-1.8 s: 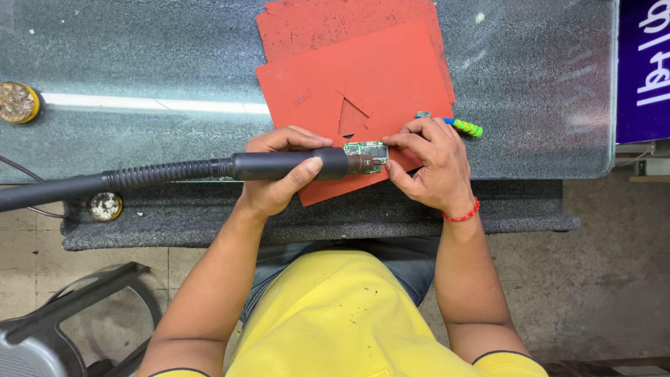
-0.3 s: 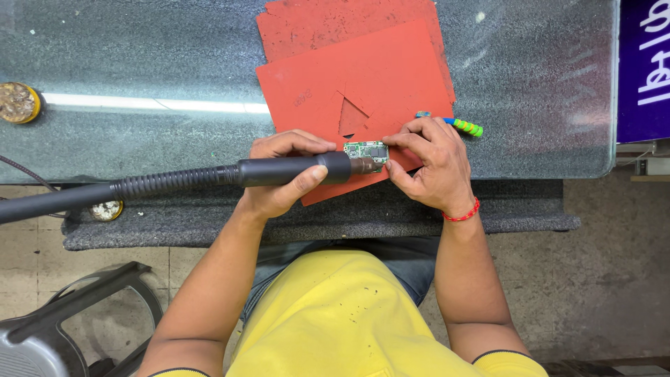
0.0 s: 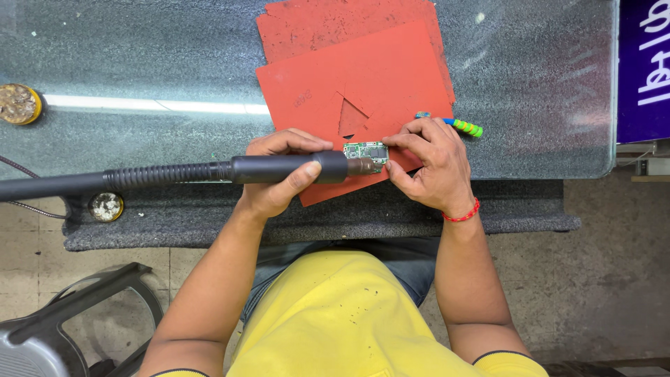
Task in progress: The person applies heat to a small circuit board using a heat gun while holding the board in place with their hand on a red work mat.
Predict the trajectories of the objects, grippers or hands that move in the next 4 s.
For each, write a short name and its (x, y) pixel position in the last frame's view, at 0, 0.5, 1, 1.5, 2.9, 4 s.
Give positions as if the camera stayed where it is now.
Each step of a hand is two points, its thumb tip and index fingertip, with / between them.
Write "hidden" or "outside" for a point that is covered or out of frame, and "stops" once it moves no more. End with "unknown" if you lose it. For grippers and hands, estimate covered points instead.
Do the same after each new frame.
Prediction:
left hand: (317, 168)/(320, 151) (319, 155)/(316, 137) (308, 151)/(311, 137) (315, 168)/(319, 153) (312, 171)/(318, 156) (318, 164)/(319, 148)

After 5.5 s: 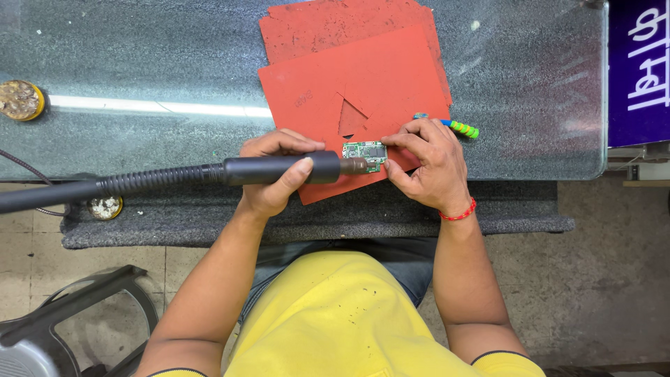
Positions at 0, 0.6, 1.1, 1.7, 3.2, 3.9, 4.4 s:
small green circuit board: (364, 157) (363, 158) (364, 159) (364, 160) (364, 163) (370, 140) (363, 147)
left hand: (308, 163)/(311, 151) (312, 163)/(314, 149) (313, 162)/(315, 147) (316, 160)/(316, 145) (309, 150)/(310, 135) (311, 158)/(310, 140) (295, 157)/(296, 143)
right hand: (387, 163)/(388, 144) (386, 164)/(388, 145) (387, 164)/(388, 145) (387, 165)/(388, 146) (385, 171)/(391, 151) (383, 159)/(402, 146) (376, 182)/(383, 144)

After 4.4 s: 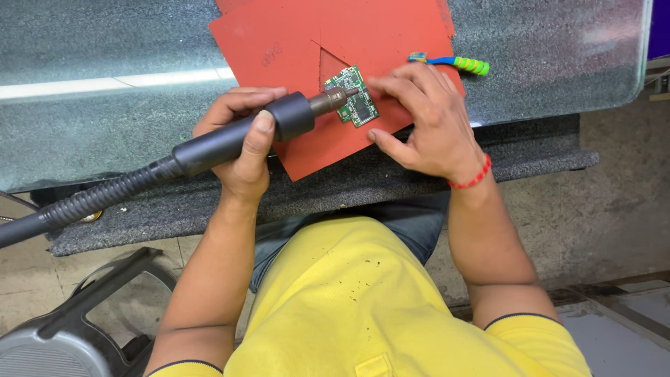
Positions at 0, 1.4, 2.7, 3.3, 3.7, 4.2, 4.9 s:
black heat gun with hose: (251, 134) (253, 141) (266, 141) (261, 143) (259, 134) (253, 135) (270, 143)
left hand: (267, 118)/(269, 100) (278, 127)/(282, 110) (295, 133)/(294, 114) (290, 132)/(291, 114) (284, 121)/(282, 103) (274, 117)/(276, 100) (299, 136)/(297, 115)
right hand: (371, 137)/(376, 89) (374, 130)/(370, 72) (374, 129)/(371, 73) (376, 130)/(369, 76) (376, 129)/(369, 75) (377, 128)/(370, 75) (374, 128)/(372, 65)

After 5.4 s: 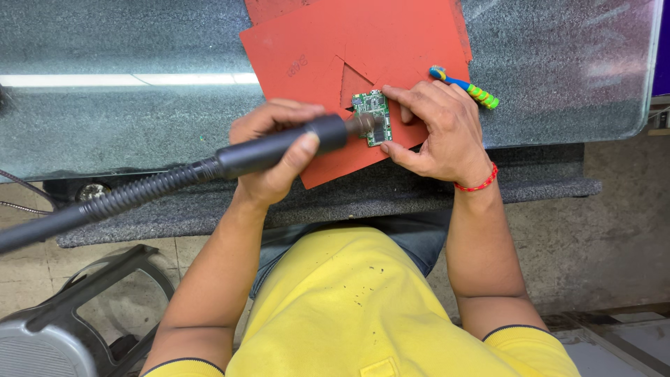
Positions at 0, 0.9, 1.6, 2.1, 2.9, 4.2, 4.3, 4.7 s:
black heat gun with hose: (286, 147) (285, 155) (270, 146) (280, 153) (286, 153) (269, 145) (279, 150) (262, 154)
left hand: (312, 139)/(310, 120) (314, 151)/(314, 133) (293, 135)/(293, 116) (308, 145)/(307, 128) (315, 145)/(313, 128) (293, 132)/(292, 113) (306, 143)/(306, 124) (284, 141)/(286, 124)
right hand: (384, 146)/(386, 94) (389, 144)/(386, 96) (388, 142)/(388, 94) (389, 141)/(387, 94) (388, 143)/(388, 96) (387, 143)/(385, 97) (385, 142)/(385, 94) (371, 148)/(394, 96)

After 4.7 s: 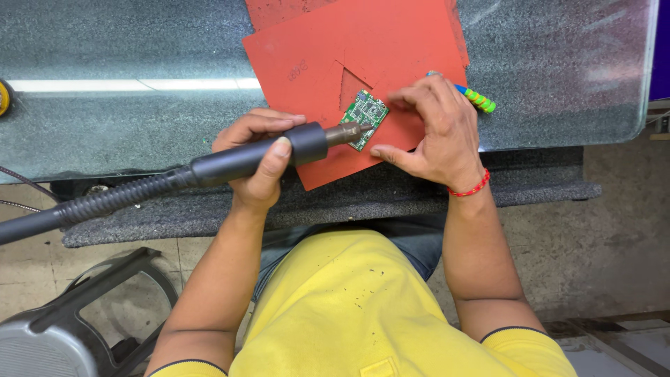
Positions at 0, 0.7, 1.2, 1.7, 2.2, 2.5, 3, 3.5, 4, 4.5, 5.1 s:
small green circuit board: (363, 119) (364, 119) (368, 124) (377, 126) stops
left hand: (285, 144)/(288, 127) (280, 138)/(282, 124) (270, 140)/(274, 124) (287, 141)/(287, 125) (283, 132)/(282, 117) (285, 136)/(286, 121) (286, 134)/(286, 118) (284, 134)/(286, 120) (293, 146)/(295, 129) stops
right hand: (371, 151)/(394, 100) (374, 154)/(370, 92) (367, 144)/(373, 101) (376, 143)/(388, 105) stops

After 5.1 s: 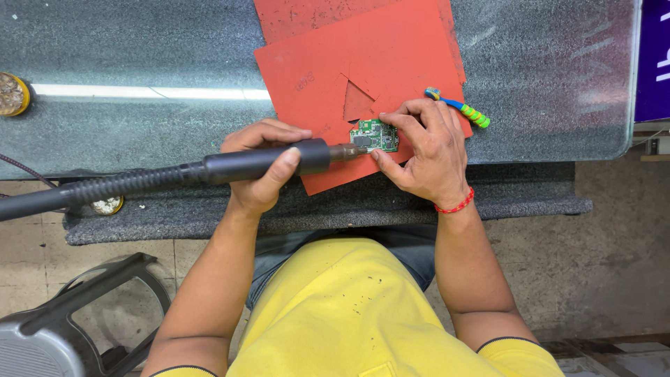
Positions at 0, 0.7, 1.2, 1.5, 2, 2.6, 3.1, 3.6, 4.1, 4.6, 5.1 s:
left hand: (294, 154)/(297, 140) (286, 135)/(285, 122) (287, 138)/(285, 123) (290, 139)/(288, 124) (297, 154)/(298, 136) (290, 148)/(292, 133) (298, 159)/(300, 143) (304, 161)/(305, 145) (297, 147)/(297, 132) (294, 148)/(293, 131) (299, 158)/(301, 142)

